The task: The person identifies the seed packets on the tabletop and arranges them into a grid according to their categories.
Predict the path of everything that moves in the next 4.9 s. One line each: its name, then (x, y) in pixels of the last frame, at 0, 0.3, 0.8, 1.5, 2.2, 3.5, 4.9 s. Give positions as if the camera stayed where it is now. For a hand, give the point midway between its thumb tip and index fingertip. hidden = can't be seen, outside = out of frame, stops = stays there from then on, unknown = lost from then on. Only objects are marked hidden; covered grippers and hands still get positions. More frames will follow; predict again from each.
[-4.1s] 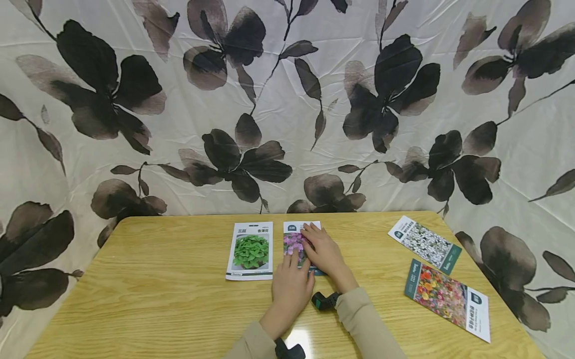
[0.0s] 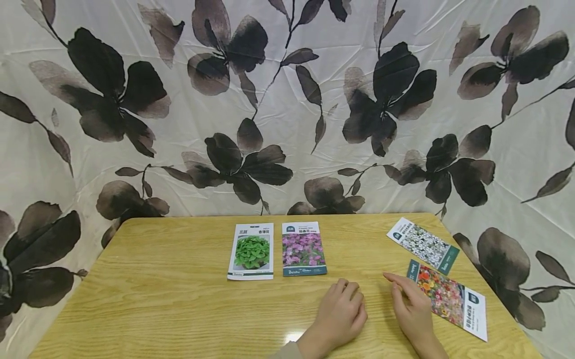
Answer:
multicolored flower seed packet: (445, 298) (445, 298) (445, 298) (444, 298) (441, 298) (429, 300) (405, 307)
left hand: (352, 301) (362, 297) (386, 300) (412, 304) (409, 307) (401, 307) (383, 317)
right hand: (379, 276) (401, 279) (425, 284) (421, 286) (421, 288) (407, 291) (394, 294)

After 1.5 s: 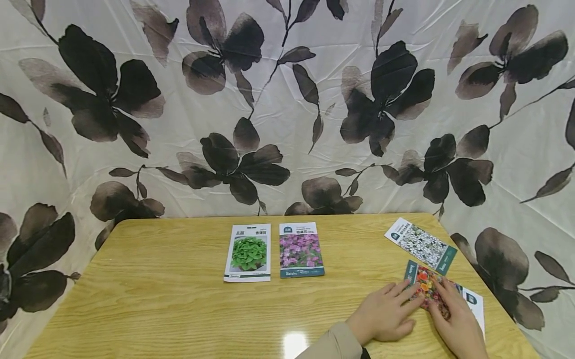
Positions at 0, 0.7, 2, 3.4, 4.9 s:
multicolored flower seed packet: (443, 299) (439, 299) (427, 302) (403, 308) (384, 315)
left hand: (410, 305) (407, 309) (400, 308) (381, 319) (367, 332)
right hand: (419, 286) (419, 289) (406, 292) (392, 295) (377, 301)

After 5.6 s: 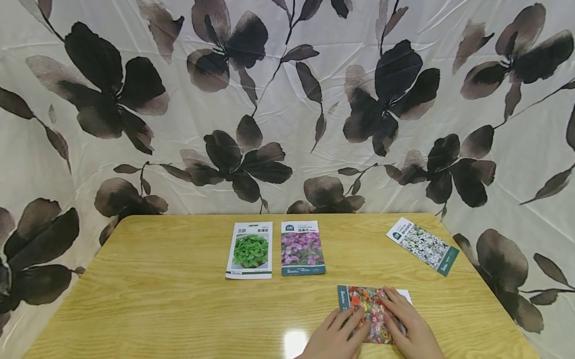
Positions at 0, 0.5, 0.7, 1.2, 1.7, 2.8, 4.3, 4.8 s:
multicolored flower seed packet: (377, 315) (367, 316) (364, 316) (357, 316) (344, 313) (328, 317) (312, 323) (295, 325)
left hand: (361, 335) (352, 334) (349, 335) (341, 335) (327, 330) (314, 339) (299, 343) (282, 347)
right hand: (370, 302) (362, 302) (359, 302) (353, 301) (340, 300) (324, 303) (311, 309) (305, 313)

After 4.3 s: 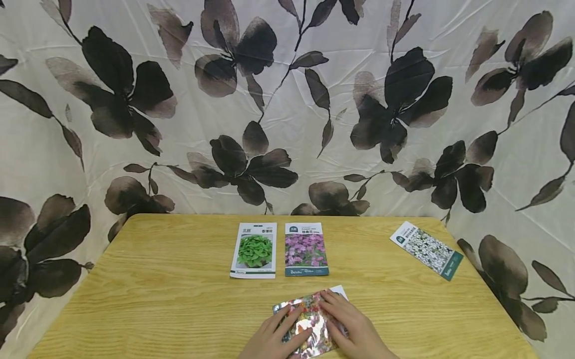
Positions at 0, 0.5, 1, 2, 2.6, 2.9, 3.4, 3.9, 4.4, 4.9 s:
multicolored flower seed packet: (314, 323) (298, 324) (293, 326) (289, 328) (287, 328) (286, 328) (285, 328) (282, 327) (277, 326) (270, 326)
left hand: (301, 342) (285, 346) (282, 348) (278, 348) (275, 349) (275, 350) (275, 353) (275, 352) (272, 350) (266, 355)
right hand: (314, 309) (308, 313) (303, 315) (293, 316) (287, 312) (284, 311) (278, 311) (271, 311) (264, 312) (253, 311)

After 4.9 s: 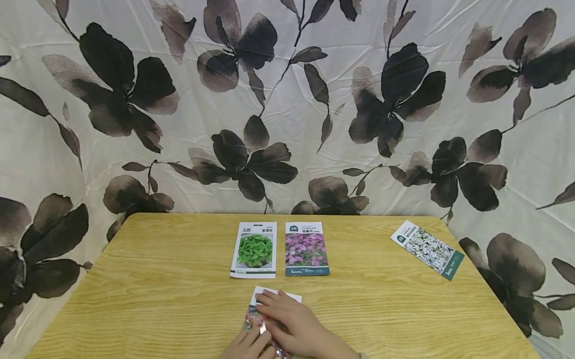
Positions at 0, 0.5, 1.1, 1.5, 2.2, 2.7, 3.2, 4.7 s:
multicolored flower seed packet: (270, 326) (264, 326) (257, 325) (252, 325) (248, 324) stops
right hand: (253, 311) (245, 311) (238, 311) (232, 311) (227, 309) unknown

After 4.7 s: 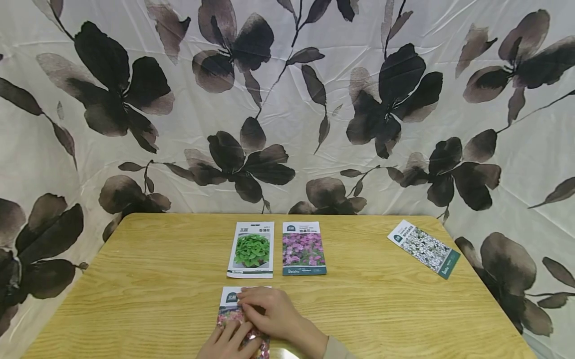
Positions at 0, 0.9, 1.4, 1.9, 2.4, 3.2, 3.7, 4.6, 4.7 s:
left hand: (256, 347) (265, 331) (274, 318) (252, 313) (242, 327) (242, 330) stops
right hand: (232, 302) (258, 280) (289, 260) (342, 236) (393, 225) (415, 233) (416, 235) (408, 239) (408, 239)

